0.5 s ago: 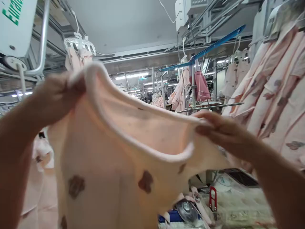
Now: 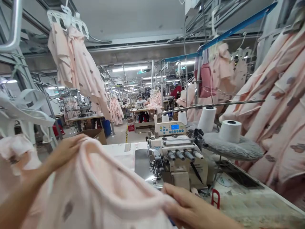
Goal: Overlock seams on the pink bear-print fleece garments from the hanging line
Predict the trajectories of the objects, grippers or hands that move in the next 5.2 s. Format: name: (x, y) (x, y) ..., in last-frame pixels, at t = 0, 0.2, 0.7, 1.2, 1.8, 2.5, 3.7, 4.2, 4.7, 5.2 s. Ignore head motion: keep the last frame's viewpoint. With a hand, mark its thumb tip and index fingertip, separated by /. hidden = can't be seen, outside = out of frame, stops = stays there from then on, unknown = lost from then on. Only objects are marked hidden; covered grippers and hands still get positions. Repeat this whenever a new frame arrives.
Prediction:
pink bear-print fleece garment: (100, 194) (107, 203) (121, 205) (123, 202) (126, 201) (124, 208) stops
left hand: (91, 143)/(90, 140) (137, 170)/(139, 161) (155, 181)/(155, 184) (154, 177)/(155, 179) (153, 176)/(154, 175) (157, 192)/(162, 194) (165, 195)/(165, 179) (168, 200)/(165, 179) (153, 211)/(160, 199) (153, 199)/(160, 196)
right hand: (165, 210)/(167, 217) (150, 185)/(153, 195) (165, 180)/(167, 185) (166, 175)/(165, 180) (172, 180)/(172, 175) (160, 203)/(156, 198) (165, 190)/(160, 192) (166, 188)/(159, 189) (169, 203)/(164, 199) (167, 209)/(166, 211)

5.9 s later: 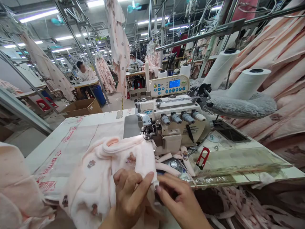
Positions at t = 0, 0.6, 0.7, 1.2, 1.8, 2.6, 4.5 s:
pink bear-print fleece garment: (105, 178) (99, 171) (101, 169) (111, 174) (121, 181) (107, 178) hidden
left hand: (146, 179)/(153, 174) (142, 176)/(147, 161) (154, 170)/(153, 151) (136, 136)/(136, 136) (138, 130)/(135, 127) (135, 150)/(141, 144) unknown
right hand: (157, 183)/(150, 180) (160, 177)/(153, 173) (164, 178)/(155, 175) (164, 172)/(155, 171) (157, 158)/(150, 157) (157, 155)/(153, 155) unknown

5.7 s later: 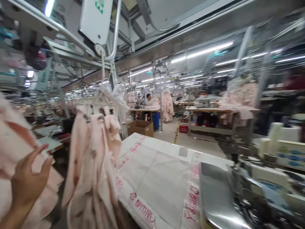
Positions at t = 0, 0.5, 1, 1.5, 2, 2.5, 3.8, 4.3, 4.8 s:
pink bear-print fleece garment: (19, 153) outside (108, 166) (106, 176) (128, 186) (162, 203) (174, 203) (169, 203) (180, 199)
white plastic clip hanger: hidden outside (112, 101) (110, 102) (110, 102) (110, 102) hidden hidden hidden
left hand: (53, 156)/(46, 142) (6, 170)/outside (90, 161)/(91, 155) outside/(160, 196) (183, 153)/(178, 151) (164, 144)/(162, 140) (251, 222)/outside outside outside

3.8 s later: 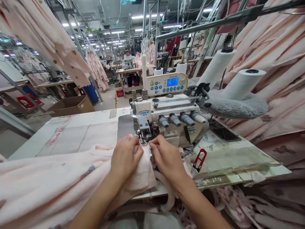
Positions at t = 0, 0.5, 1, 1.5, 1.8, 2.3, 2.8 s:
pink bear-print fleece garment: (76, 184) (65, 194) (76, 180) (64, 198) (59, 200) (65, 185) (72, 176)
left hand: (138, 145)/(138, 149) (137, 157)/(144, 150) (141, 169)/(150, 157) (142, 191)/(149, 188) (142, 200)/(149, 190) (132, 139)/(131, 140) (129, 128)/(128, 128)
right hand: (152, 143)/(151, 146) (145, 170)/(144, 171) (150, 162)/(149, 167) (143, 191)/(144, 194) (154, 193)/(147, 182) (163, 184)/(154, 188) (156, 159)/(149, 157)

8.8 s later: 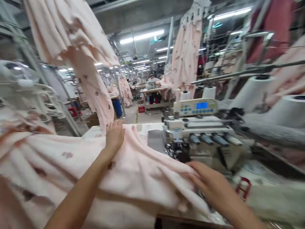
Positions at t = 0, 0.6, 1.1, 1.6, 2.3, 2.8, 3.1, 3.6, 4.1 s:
pink bear-print fleece garment: (105, 175) (107, 172) (116, 171) (117, 170) (115, 171) (118, 172) (120, 172) (121, 173) (119, 175)
left hand: (128, 132)/(130, 128) (170, 164)/(170, 164) (168, 161)/(168, 163) (170, 159)/(169, 162) (168, 155)/(168, 157) (175, 172)/(181, 164) (173, 171)/(183, 162) (175, 193)/(183, 193) (185, 203)/(191, 200)
right hand: (182, 173)/(182, 173) (183, 164)/(186, 171) (188, 163)/(185, 159) (184, 161)/(185, 166) (190, 161)/(187, 161) (184, 177)/(181, 182) (184, 173)/(183, 181) (183, 199)/(183, 203) (199, 201)/(190, 187)

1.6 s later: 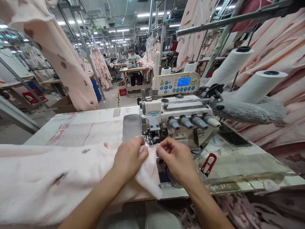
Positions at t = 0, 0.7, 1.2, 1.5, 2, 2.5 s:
pink bear-print fleece garment: (69, 178) (65, 181) (68, 182) (71, 183) (69, 186) (65, 191)
left hand: (144, 147)/(143, 150) (142, 143)/(142, 143) (148, 162)/(155, 151) (147, 159)/(158, 148) (147, 189)/(156, 187) (156, 202)/(163, 195)
right hand: (158, 148)/(159, 152) (165, 147)/(162, 147) (157, 167)/(155, 170) (157, 162)/(157, 169) (155, 192)/(155, 193) (171, 189)/(163, 177)

